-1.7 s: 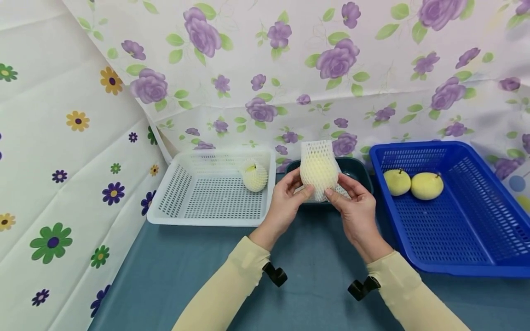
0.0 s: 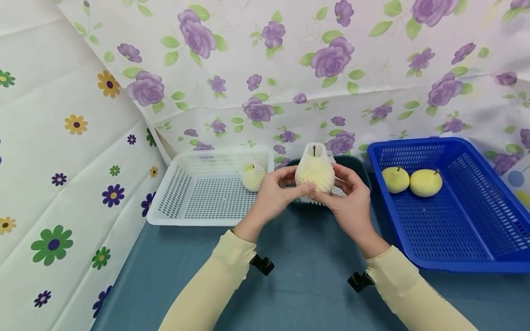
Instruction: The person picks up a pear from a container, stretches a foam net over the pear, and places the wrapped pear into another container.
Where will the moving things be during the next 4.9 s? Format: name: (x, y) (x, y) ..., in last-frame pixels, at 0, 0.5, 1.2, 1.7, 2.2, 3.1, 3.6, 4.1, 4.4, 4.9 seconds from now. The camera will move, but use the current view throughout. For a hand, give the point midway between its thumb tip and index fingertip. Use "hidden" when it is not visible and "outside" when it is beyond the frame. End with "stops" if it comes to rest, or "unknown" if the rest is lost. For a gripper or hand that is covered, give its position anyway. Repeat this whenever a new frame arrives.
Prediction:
yellow pear in white foam net: (315, 172) (304, 176) (296, 177) (289, 176) (250, 168) (216, 161) (210, 158) (216, 160) (222, 163) (226, 163)
left hand: (303, 175) (304, 180) (300, 180) (292, 178) (255, 166) (221, 164) (211, 161) (212, 161) (217, 164) (222, 164)
right hand: (317, 176) (306, 181) (300, 182) (294, 182) (281, 190) (261, 209) stops

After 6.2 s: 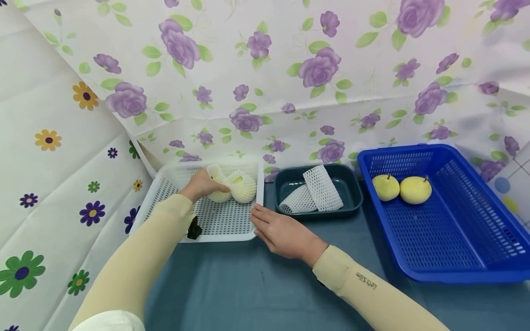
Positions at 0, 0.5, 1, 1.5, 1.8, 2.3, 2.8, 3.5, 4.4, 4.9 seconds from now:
left hand: (217, 181) (205, 165) (230, 151) (268, 157) (281, 169) (298, 185) (332, 190) (379, 205) (381, 208) (380, 209)
right hand: (250, 224) (250, 218) (272, 188) (295, 178) (301, 181) (318, 181) (368, 152) (404, 157) (398, 183) (399, 190)

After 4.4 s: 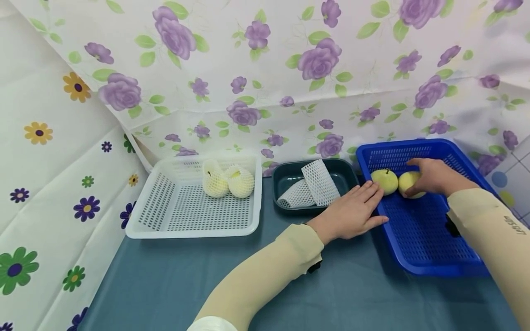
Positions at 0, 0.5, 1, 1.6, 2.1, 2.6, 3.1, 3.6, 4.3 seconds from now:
yellow pear: (412, 185) (411, 185) (411, 186) (419, 187) (424, 177) (406, 174) (372, 177) (341, 191) (318, 207)
left hand: (379, 203) (379, 205) (379, 204) (379, 204) (374, 200) (349, 183) (322, 178) (312, 186) (312, 202)
right hand: (396, 178) (397, 185) (399, 185) (408, 183) (411, 173) (394, 171) (362, 175) (330, 190) (312, 204)

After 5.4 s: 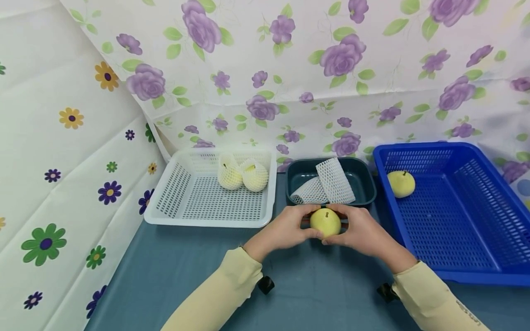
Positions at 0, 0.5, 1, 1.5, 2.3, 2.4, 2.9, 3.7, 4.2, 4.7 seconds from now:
left hand: (319, 218) (321, 225) (321, 226) (323, 225) (309, 198) (307, 195) (305, 195) stops
right hand: (319, 221) (321, 225) (321, 226) (324, 226) (327, 203) (327, 195) (331, 183) (329, 195) (334, 195) (335, 182)

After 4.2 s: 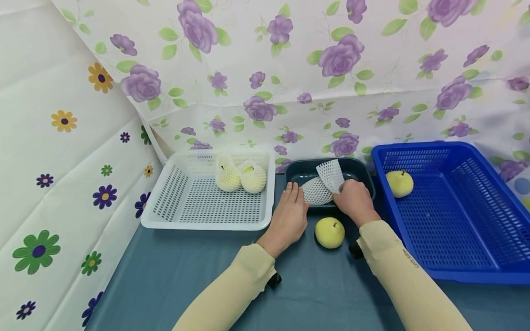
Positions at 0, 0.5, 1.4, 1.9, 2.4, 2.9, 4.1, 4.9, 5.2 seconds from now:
white foam net sleeve: (332, 177) (333, 174) (330, 182) (326, 195) (331, 220) (333, 230) (339, 214) (331, 220) (334, 222)
left hand: (301, 195) (301, 195) (308, 180) (315, 186) (312, 194) (321, 199) (322, 203) (319, 212) (319, 211)
right hand: (333, 196) (333, 182) (336, 187) (330, 202) (331, 188) (324, 190) (333, 196) (330, 211) (334, 214)

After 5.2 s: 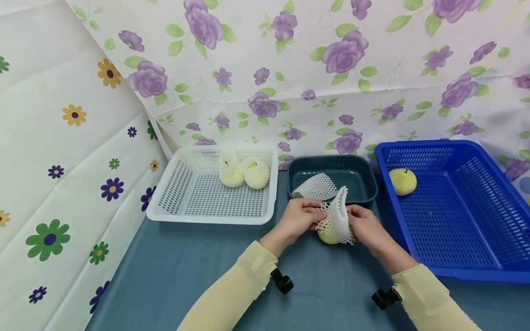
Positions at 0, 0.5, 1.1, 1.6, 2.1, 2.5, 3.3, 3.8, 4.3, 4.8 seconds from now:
left hand: (321, 208) (317, 208) (323, 219) (327, 222) (327, 222) (325, 223) (322, 220) (323, 223) (320, 224) (325, 225)
right hand: (336, 210) (337, 210) (336, 217) (327, 221) (327, 223) stops

